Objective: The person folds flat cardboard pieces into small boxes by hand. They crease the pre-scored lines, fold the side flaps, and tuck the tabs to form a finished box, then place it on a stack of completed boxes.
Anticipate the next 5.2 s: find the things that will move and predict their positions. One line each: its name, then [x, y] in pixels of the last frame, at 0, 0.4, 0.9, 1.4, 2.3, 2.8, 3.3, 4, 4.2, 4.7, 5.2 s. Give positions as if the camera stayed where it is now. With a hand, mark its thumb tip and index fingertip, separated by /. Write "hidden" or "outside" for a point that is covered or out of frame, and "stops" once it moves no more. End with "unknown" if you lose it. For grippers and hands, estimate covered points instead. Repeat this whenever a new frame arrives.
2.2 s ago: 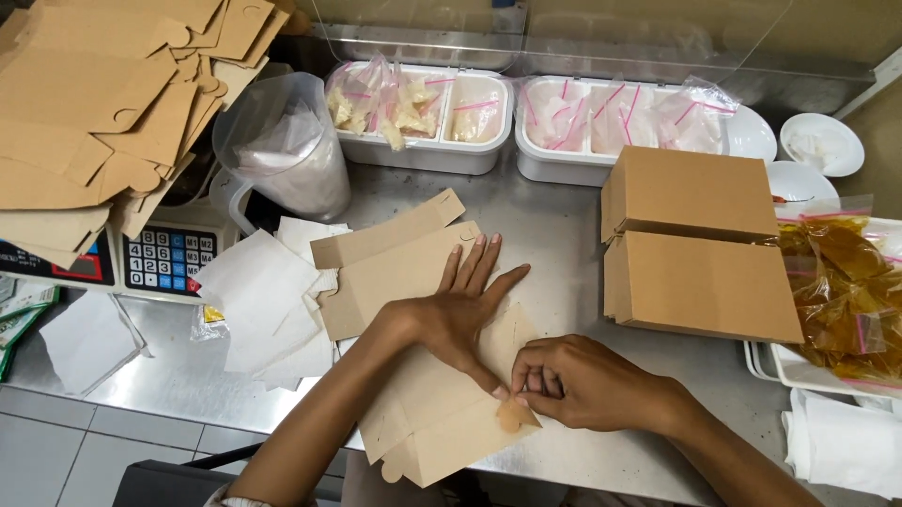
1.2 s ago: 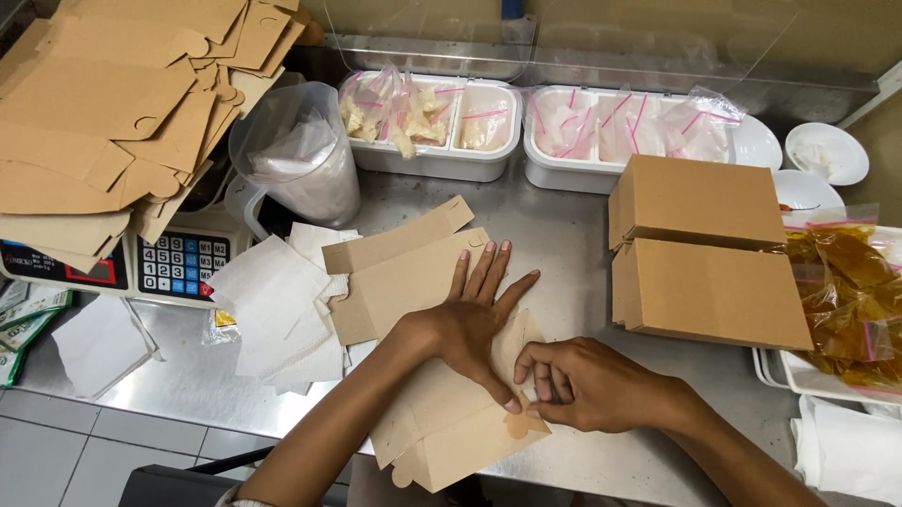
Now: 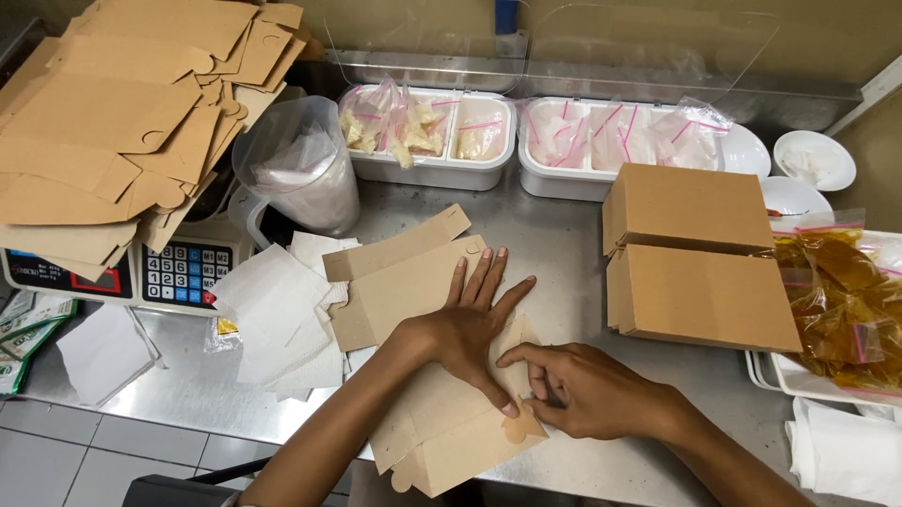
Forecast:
brown cardboard box blank: [437, 348] [447, 320] [451, 283] [452, 282] [449, 282] [450, 283] [456, 289] [483, 316] [478, 310] [459, 306] [453, 300]
left hand: [507, 424]/[533, 278] [525, 359]/[523, 239] [545, 300]/[515, 226] [492, 372]/[513, 250] [490, 371]/[513, 246] [490, 373]/[513, 246] [501, 353]/[519, 251] [555, 467]/[559, 396] [540, 420]/[539, 410] [481, 396]/[463, 404] [491, 413]/[494, 365]
right hand: [527, 410]/[501, 371] [513, 358]/[509, 351] [498, 396]/[495, 380] [508, 376]/[499, 342] [528, 383]/[506, 334] [514, 365]/[501, 328] [526, 378]/[507, 333] [564, 323]/[528, 305] [559, 322]/[531, 309] [559, 329]/[529, 296] [556, 332]/[521, 314]

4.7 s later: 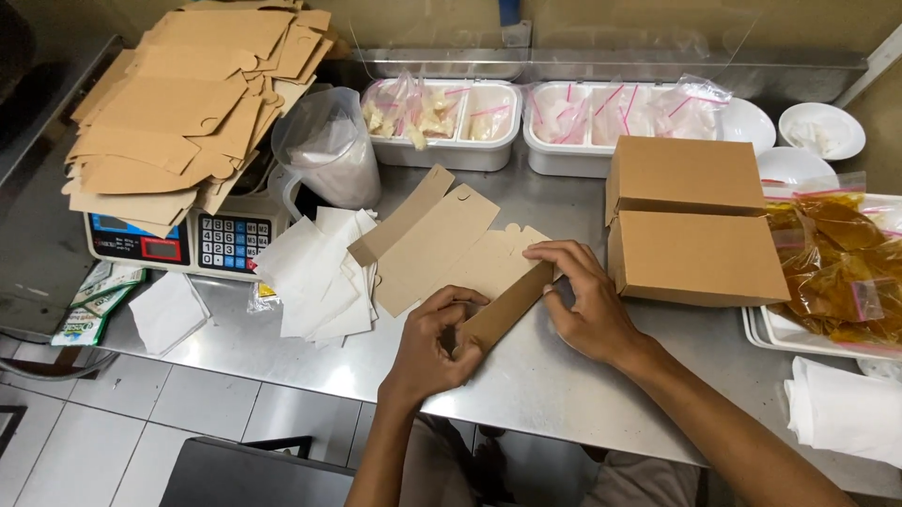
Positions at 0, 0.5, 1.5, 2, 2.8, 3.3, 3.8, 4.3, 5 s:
brown cardboard box blank: [459, 265] [455, 261] [454, 272] [445, 292] [448, 293] [449, 296] [444, 292] [434, 294] [436, 295]
left hand: [478, 343]/[462, 350] [485, 356]/[491, 318] [510, 288]/[501, 284] [506, 323]/[493, 304] [493, 317]/[493, 304] [491, 327]/[497, 305] [488, 328]/[498, 303] [486, 324]/[494, 299] [484, 313]/[501, 295]
right hand: [552, 288]/[524, 257] [551, 293]/[517, 274] [534, 286]/[526, 255] [514, 303]/[506, 295] [526, 324]/[499, 277] [519, 307]/[500, 278] [522, 326]/[496, 274] [393, 396]/[410, 349] [438, 361]/[436, 343]

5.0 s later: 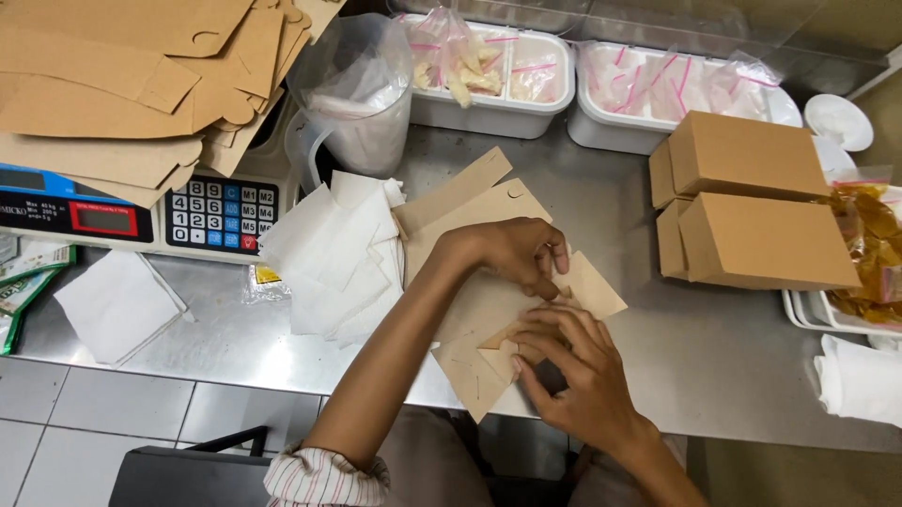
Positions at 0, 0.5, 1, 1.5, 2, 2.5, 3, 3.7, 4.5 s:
brown cardboard box blank: [496, 279] [509, 285] [511, 297] [498, 283] stops
left hand: [551, 299]/[560, 278] [554, 303]/[560, 277] [535, 260]/[534, 266] [473, 371]/[482, 334] [483, 350]/[481, 328] [502, 371]/[495, 318] [506, 372]/[498, 313] [493, 364]/[496, 316] [494, 361]/[495, 318]
right hand: [515, 356]/[511, 336] [529, 357]/[587, 284] [509, 389]/[573, 291] [515, 375]/[558, 289] [514, 364]/[557, 287] [512, 366]/[553, 289] [513, 365]/[553, 291] [515, 366]/[554, 293] [522, 360]/[555, 291]

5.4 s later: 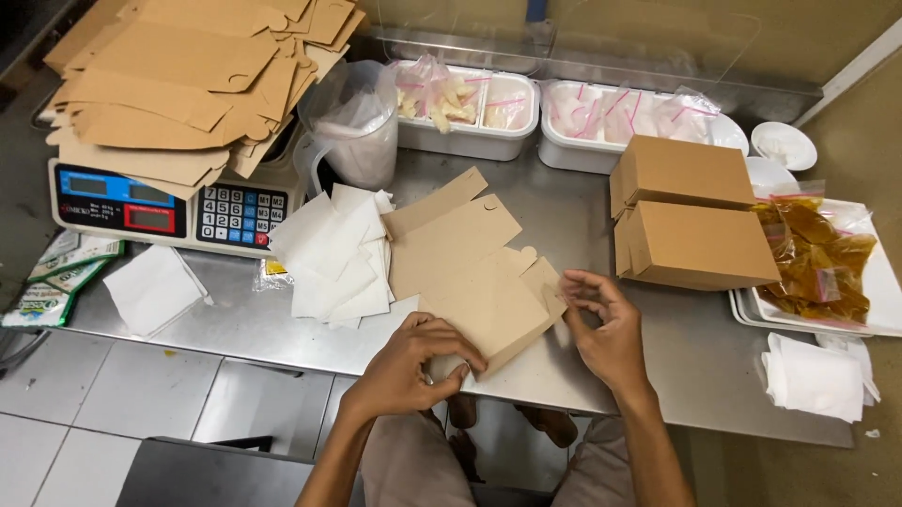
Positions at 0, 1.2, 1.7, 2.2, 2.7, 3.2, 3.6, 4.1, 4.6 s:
brown cardboard box blank: [469, 275] [503, 193] [495, 198] stops
left hand: [466, 371]/[484, 371] [531, 211]/[533, 209] [526, 231]/[535, 220] [525, 227]/[531, 219] [526, 233]/[532, 226] [532, 231]/[538, 226] [529, 230]/[534, 225] [527, 243]/[532, 230] [532, 236]/[536, 221]
right hand: [560, 301]/[565, 273] [574, 187]/[569, 180] [549, 213]/[551, 211] [547, 214]/[552, 189] [543, 228]/[545, 198] [540, 230]/[539, 199] [548, 234]/[536, 198] [549, 241]/[539, 194] [540, 229]/[545, 183]

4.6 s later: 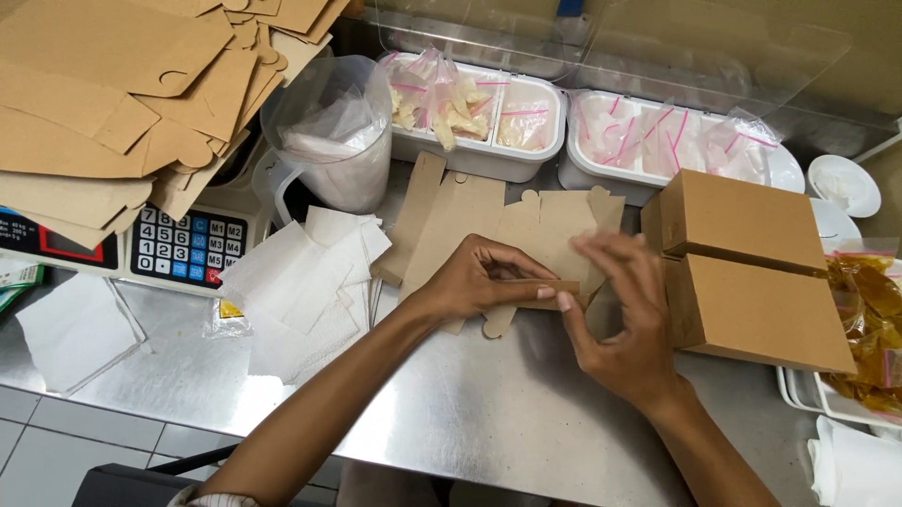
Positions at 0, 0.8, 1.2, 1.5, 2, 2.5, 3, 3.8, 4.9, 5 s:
brown cardboard box blank: [505, 245] [497, 247] [505, 264] [476, 267] [482, 254] [476, 238] [486, 232] [483, 249] [479, 256] [478, 258]
left hand: [550, 298]/[555, 278] [553, 322]/[561, 299] [545, 361]/[559, 342] [496, 208]/[549, 285] [533, 262]/[531, 275] [549, 264]/[559, 263] [553, 261]/[554, 251] [563, 273]/[559, 265] [569, 280]/[554, 286] [565, 280]/[551, 288]
right hand: [562, 294]/[575, 242] [620, 261]/[618, 222] [593, 289]/[629, 223] [581, 313]/[568, 300] [575, 318]/[583, 314] [624, 302]/[624, 312] [617, 279]/[614, 286] [604, 264]/[603, 263] [582, 271]/[584, 276] [581, 274]/[584, 281]

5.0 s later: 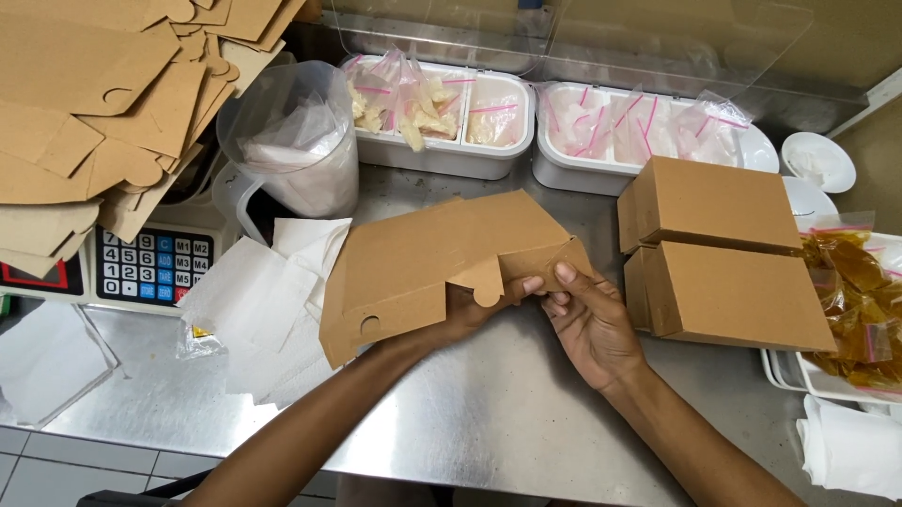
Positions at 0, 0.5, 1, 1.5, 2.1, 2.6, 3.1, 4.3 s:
brown cardboard box blank: [454, 259] [450, 257] [456, 231] [453, 230] [460, 224] [480, 220] [486, 217] [498, 229]
left hand: [540, 276]/[529, 284] [555, 278]/[548, 275] [541, 279]/[536, 265] [532, 272]/[534, 250] [501, 264]/[503, 245] [541, 344]/[546, 272] [537, 309]/[552, 306] [518, 265]/[537, 256]
right hand: [560, 268]/[563, 275] [556, 269]/[559, 276] [565, 259]/[560, 264] [560, 259]/[545, 268] [530, 295]/[581, 226] [570, 272]/[566, 272] [561, 275]/[554, 265] [540, 292]/[544, 297]

